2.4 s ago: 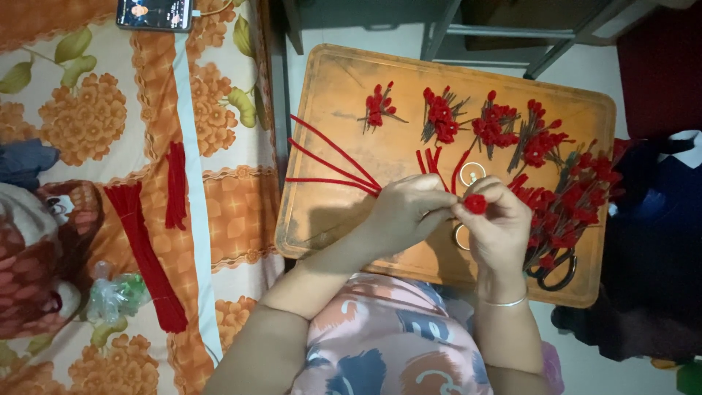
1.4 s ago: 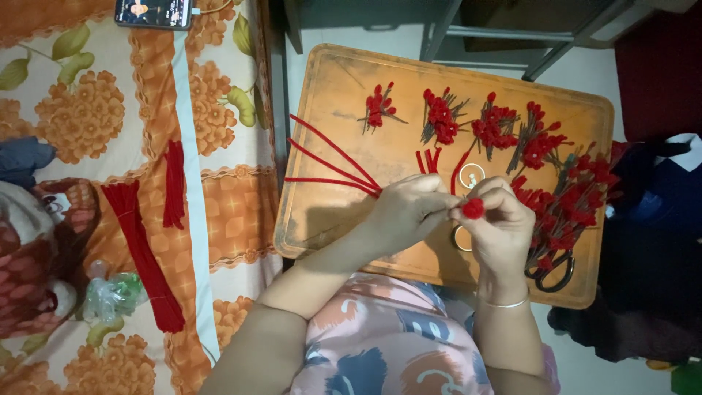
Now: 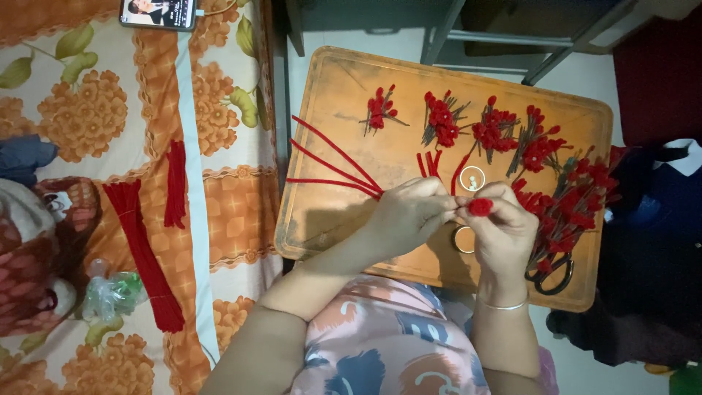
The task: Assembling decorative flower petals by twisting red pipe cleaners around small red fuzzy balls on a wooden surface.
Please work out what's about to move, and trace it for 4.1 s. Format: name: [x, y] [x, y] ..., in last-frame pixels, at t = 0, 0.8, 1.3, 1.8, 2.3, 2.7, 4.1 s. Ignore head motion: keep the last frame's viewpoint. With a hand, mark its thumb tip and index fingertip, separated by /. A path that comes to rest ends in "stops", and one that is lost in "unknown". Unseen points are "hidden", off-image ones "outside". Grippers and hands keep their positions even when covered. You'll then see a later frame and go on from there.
red pipe-cleaner flower with stem: [479, 207] [482, 204] [483, 198] [485, 200] [479, 184] stops
left hand: [452, 209]/[452, 214] [452, 204]/[464, 210] [454, 205]/[453, 211] [452, 209]/[455, 211] [456, 198]/[456, 196] stops
right hand: [453, 208]/[464, 209] [460, 203]/[469, 210] [465, 206]/[485, 174] [463, 203]/[504, 175] [459, 193]/[497, 162] [462, 191]/[497, 151] [460, 191]/[503, 148]

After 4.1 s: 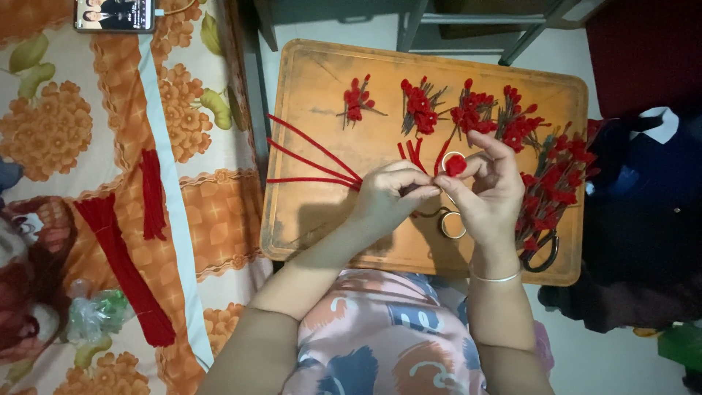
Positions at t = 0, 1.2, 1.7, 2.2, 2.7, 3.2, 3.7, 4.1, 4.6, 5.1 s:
red pipe-cleaner flower with stem: [454, 166] [454, 160] [465, 151] [433, 119] [434, 119] [433, 123] [431, 125] [457, 153] [463, 168] [475, 173]
small metal snips: hidden hidden hidden [460, 196] [465, 197] [439, 186] [460, 200] [450, 204] stops
left hand: [437, 188]/[433, 186] [434, 191]/[434, 186] [448, 183]/[444, 184] [435, 156]/[436, 155] [438, 156]/[439, 154] [438, 159]/[438, 159] [432, 168]/[431, 171] [445, 192]/[444, 194] [440, 198]/[438, 198] [445, 194]/[443, 198]
right hand: [439, 178]/[478, 131] [432, 178]/[469, 134] [444, 169]/[480, 128] [461, 214]/[469, 196] [471, 209]/[470, 176] [437, 197]/[436, 178] [455, 211]/[460, 194] [462, 180]/[451, 165] [444, 182]/[448, 175] [447, 184]/[453, 177]

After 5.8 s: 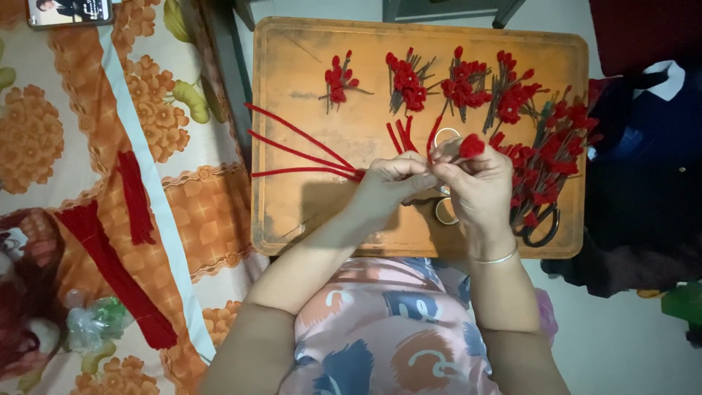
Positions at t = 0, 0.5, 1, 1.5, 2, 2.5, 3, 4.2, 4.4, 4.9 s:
red pipe-cleaner flower with stem: [471, 147] [464, 145] [464, 142] [461, 142] [461, 145] [436, 152] [424, 155] [422, 174] stops
left hand: [436, 176]/[433, 183] [431, 174]/[429, 179] [427, 176]/[424, 181] [429, 180]/[424, 184] [427, 182]/[420, 184] [419, 189]/[405, 165] [419, 166]/[414, 146] [415, 174]/[418, 165] [412, 181]/[417, 172] [412, 179]/[415, 165]
right hand: [432, 166]/[444, 158] [434, 160]/[447, 154] [428, 161]/[438, 156] [425, 171]/[434, 159] [429, 172]/[435, 164] [419, 177]/[430, 169] [433, 170]/[446, 154] [429, 180]/[429, 175] stops

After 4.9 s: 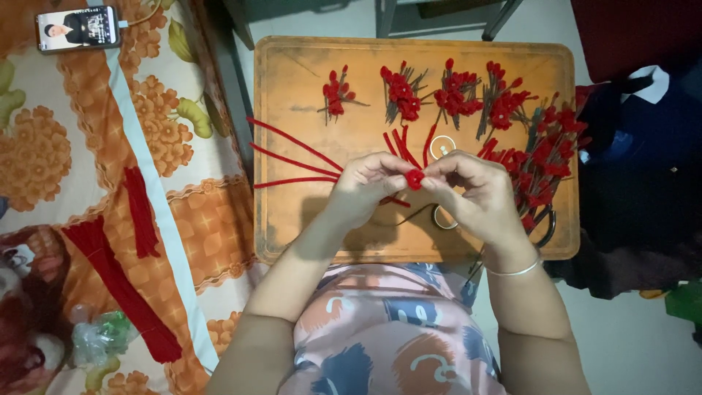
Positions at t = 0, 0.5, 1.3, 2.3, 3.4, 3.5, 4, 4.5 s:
left hand: [409, 184]/[411, 170] [415, 198]/[415, 178] [404, 185]/[406, 173] [401, 186]/[403, 178] [401, 177]/[405, 172] stops
right hand: [422, 182]/[423, 178] [420, 186]/[423, 185] [415, 188]/[418, 187] [409, 175]/[411, 173] [416, 171]/[417, 172] [414, 170]/[415, 174] [413, 177]/[408, 184] [418, 179]/[409, 187]

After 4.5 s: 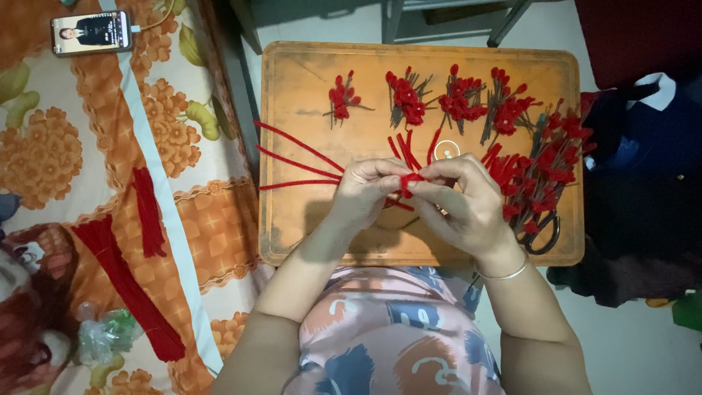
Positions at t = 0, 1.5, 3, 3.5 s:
right hand: [421, 183]/[413, 190] [414, 183]/[415, 187] [410, 186]/[416, 174] [405, 187]/[406, 186]

